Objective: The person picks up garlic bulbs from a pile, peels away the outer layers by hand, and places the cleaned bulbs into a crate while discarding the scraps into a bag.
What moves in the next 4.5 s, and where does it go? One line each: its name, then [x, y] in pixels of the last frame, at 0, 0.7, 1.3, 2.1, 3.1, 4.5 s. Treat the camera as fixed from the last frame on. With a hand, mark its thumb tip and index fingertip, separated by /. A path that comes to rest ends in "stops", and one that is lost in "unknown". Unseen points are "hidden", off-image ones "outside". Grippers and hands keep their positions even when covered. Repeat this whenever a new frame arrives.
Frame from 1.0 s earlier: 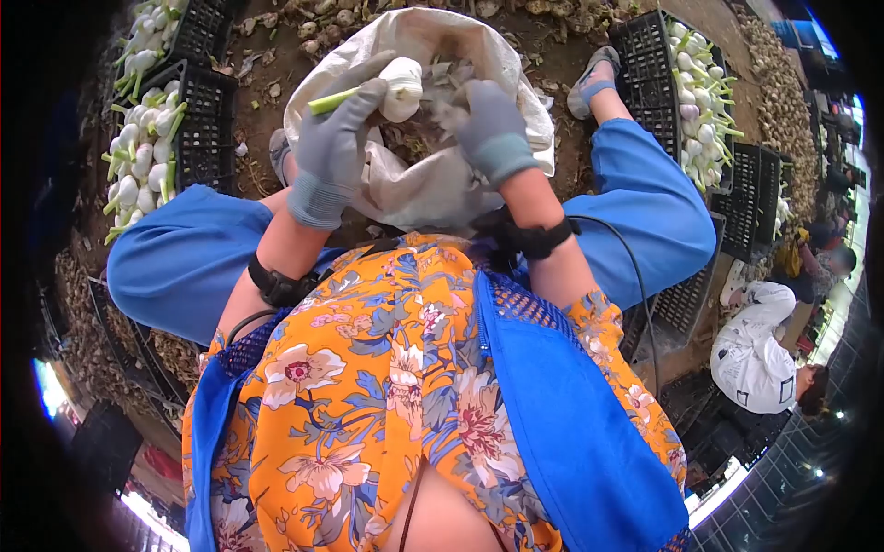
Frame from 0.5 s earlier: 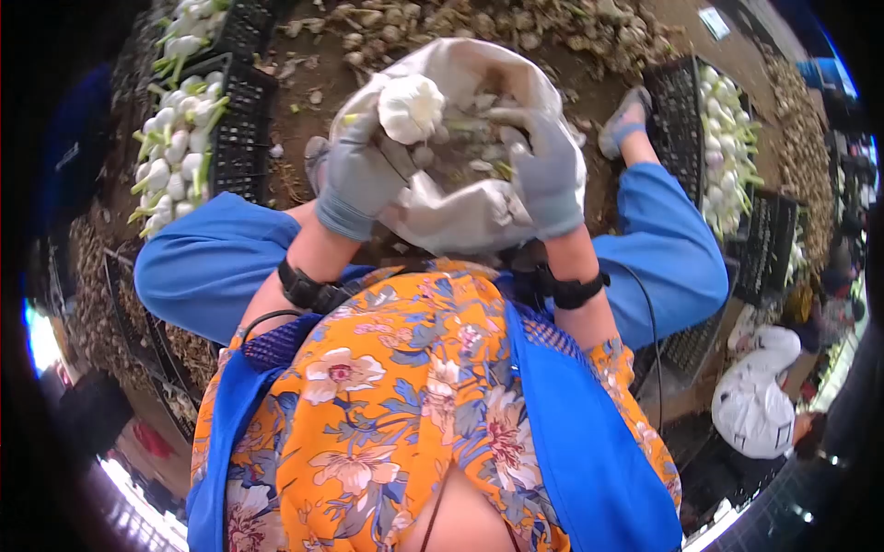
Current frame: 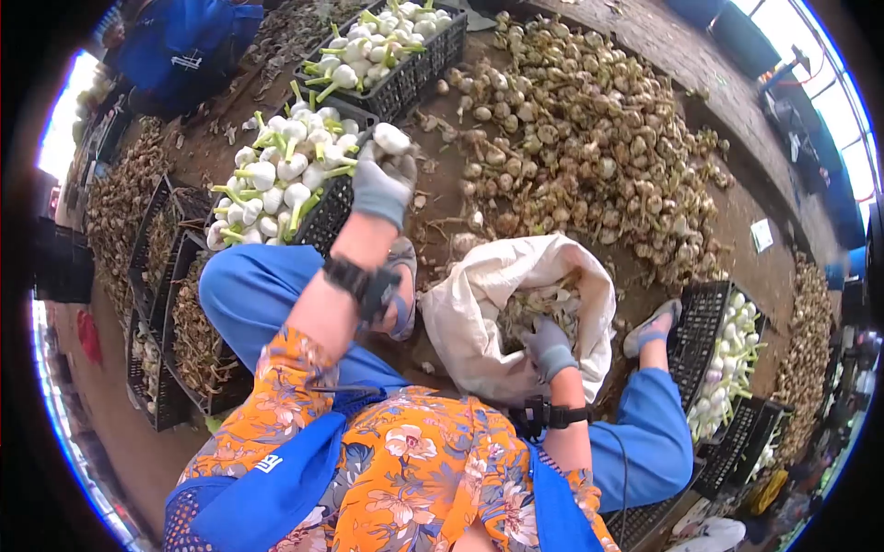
garlic bulb with brownish skin: hidden hidden [511, 93] [555, 336] [535, 345] [521, 296]
left hand: [368, 138]/[385, 133] [467, 116]/[464, 110] [504, 79]/[507, 80] [553, 364]/[572, 312] [546, 372]/[548, 325] [486, 292]/[498, 283]
right hand: [518, 331]/[528, 322] [517, 321]/[525, 323] [515, 320]/[520, 320] [582, 333]/[575, 321] [557, 363]/[557, 343] [628, 345]/[633, 329]

